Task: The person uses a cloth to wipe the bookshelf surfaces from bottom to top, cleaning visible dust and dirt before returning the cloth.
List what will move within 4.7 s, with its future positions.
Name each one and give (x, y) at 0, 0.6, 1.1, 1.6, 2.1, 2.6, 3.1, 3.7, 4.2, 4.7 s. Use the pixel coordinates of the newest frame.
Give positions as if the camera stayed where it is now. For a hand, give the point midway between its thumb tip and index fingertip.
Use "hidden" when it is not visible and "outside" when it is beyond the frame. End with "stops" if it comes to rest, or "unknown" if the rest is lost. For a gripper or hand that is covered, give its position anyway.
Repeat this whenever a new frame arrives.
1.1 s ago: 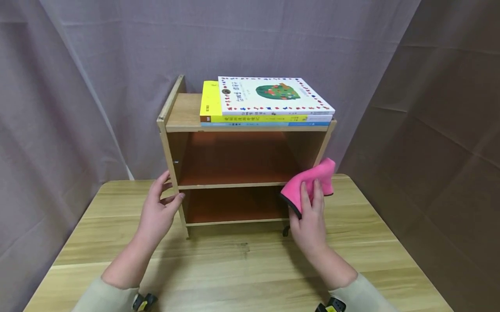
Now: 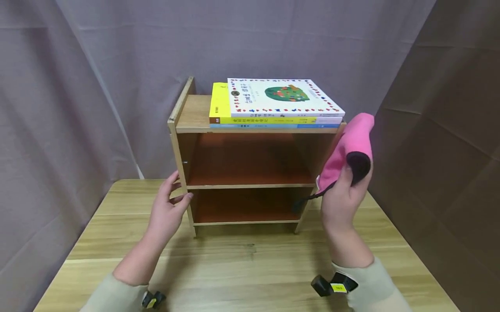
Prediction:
pink cloth with black trim: (349, 152) (347, 134) (338, 141) (308, 144) (284, 143) (262, 142) (245, 141) (218, 142) (197, 142) (194, 142)
right hand: (361, 152) (336, 141) (319, 141) (290, 145) (264, 150) (240, 157) (223, 159) (198, 160) (179, 162) (178, 162)

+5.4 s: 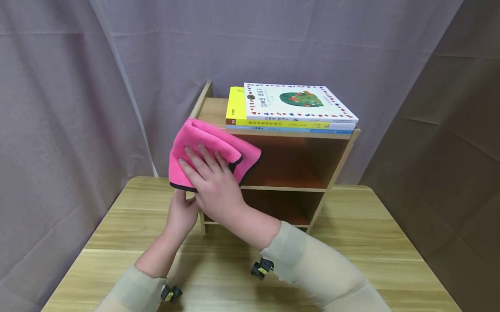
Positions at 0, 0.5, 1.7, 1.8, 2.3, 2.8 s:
pink cloth with black trim: (211, 155) (213, 172) (216, 176) (217, 173) (218, 170) (218, 144)
right hand: (196, 172) (201, 188) (210, 192) (213, 190) (234, 183) (239, 154)

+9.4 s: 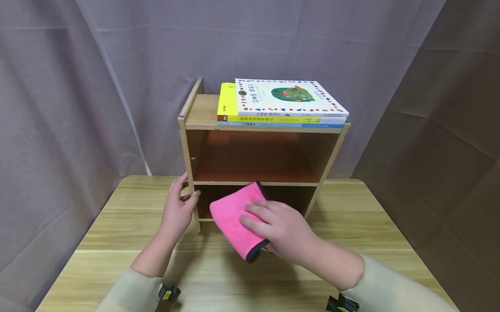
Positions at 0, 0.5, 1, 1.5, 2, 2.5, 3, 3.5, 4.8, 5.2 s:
pink cloth with black trim: (241, 220) (268, 236) (276, 246) (279, 246) (279, 245) (279, 255) (283, 263) (279, 256) stops
right hand: (254, 227) (284, 239) (292, 247) (293, 245) (293, 243) (289, 260) (284, 275) (282, 267) (297, 240) (298, 242)

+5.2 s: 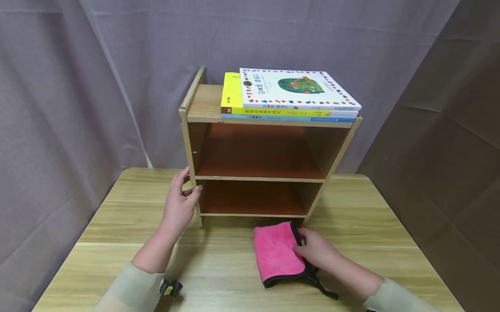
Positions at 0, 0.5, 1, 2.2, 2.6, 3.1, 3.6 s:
pink cloth with black trim: (280, 252) (285, 253) (292, 251) (293, 252) (291, 253) (288, 258) hidden
right hand: (302, 239) (308, 243) (316, 238) (312, 234) (295, 254) (288, 262) unknown

